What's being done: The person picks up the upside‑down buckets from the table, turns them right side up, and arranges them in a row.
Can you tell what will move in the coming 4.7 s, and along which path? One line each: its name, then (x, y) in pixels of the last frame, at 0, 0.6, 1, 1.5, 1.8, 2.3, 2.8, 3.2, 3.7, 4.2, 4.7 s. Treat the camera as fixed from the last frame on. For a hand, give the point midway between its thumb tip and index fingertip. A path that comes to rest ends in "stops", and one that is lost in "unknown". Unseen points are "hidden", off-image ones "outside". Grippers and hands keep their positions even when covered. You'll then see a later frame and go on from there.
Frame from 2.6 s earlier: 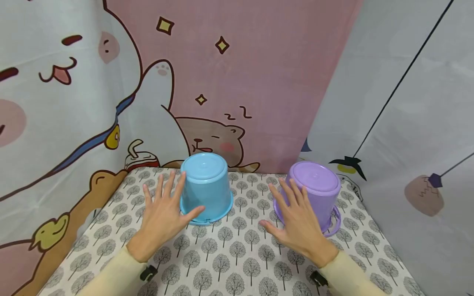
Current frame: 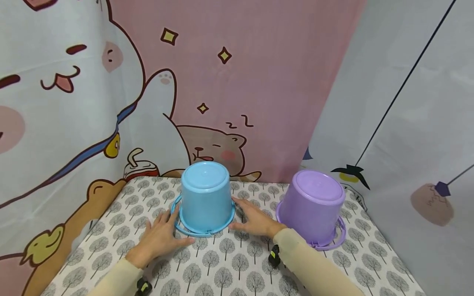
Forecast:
light blue plastic bucket: (207, 199) (207, 199) (207, 199) (206, 200) (207, 199) (206, 197) (206, 196) (208, 195) (211, 187) (215, 183) (216, 187)
left hand: (191, 221) (192, 221) (192, 218) (190, 213) (192, 214) (190, 209) (191, 211) (192, 211) (188, 206) (188, 198) (191, 197)
right hand: (235, 211) (234, 211) (234, 210) (234, 212) (234, 211) (232, 212) (237, 206) (242, 202) (247, 199) (251, 193) (252, 191)

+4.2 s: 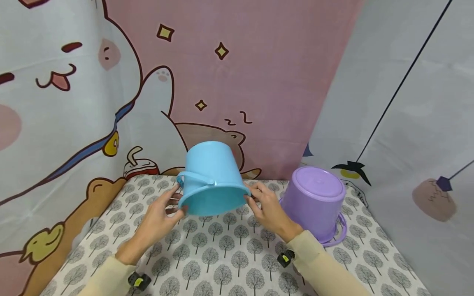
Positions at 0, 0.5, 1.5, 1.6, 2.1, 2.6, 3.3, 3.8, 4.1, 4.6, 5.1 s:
light blue plastic bucket: (213, 180) (214, 185) (208, 178) (207, 177) (203, 176) (197, 182) (196, 188) stops
left hand: (187, 196) (189, 194) (185, 190) (184, 189) (181, 186) (173, 183) (174, 185) (174, 185) (183, 187) (210, 200) (241, 215)
right hand: (249, 190) (251, 189) (244, 183) (243, 184) (238, 180) (230, 176) (229, 180) (240, 187) (250, 194) (270, 210) (295, 229)

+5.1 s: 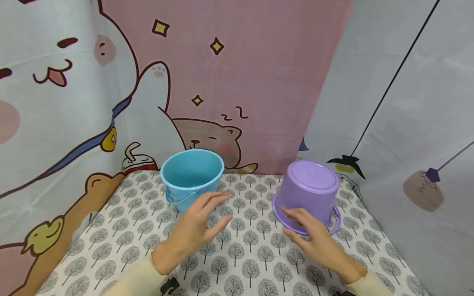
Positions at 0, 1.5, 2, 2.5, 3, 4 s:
left hand: (236, 208) (280, 209) (284, 209) stops
right hand: (289, 221) (341, 223) (340, 224) (339, 223) (341, 218) (328, 217)

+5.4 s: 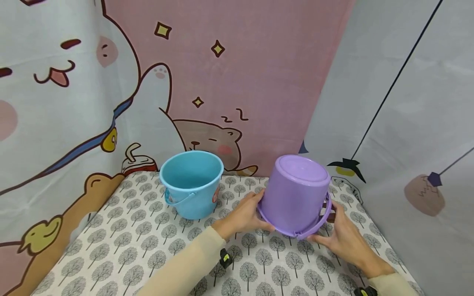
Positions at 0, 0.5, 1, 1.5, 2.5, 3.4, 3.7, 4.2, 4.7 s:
purple plastic bucket: (295, 196) (291, 190) (289, 185) (289, 186) (288, 185) (287, 183) (287, 184) stops
left hand: (275, 208) (274, 201) (271, 198) (269, 196) (259, 191) (256, 189) stops
right hand: (324, 219) (325, 214) (325, 212) (331, 205) (328, 204) stops

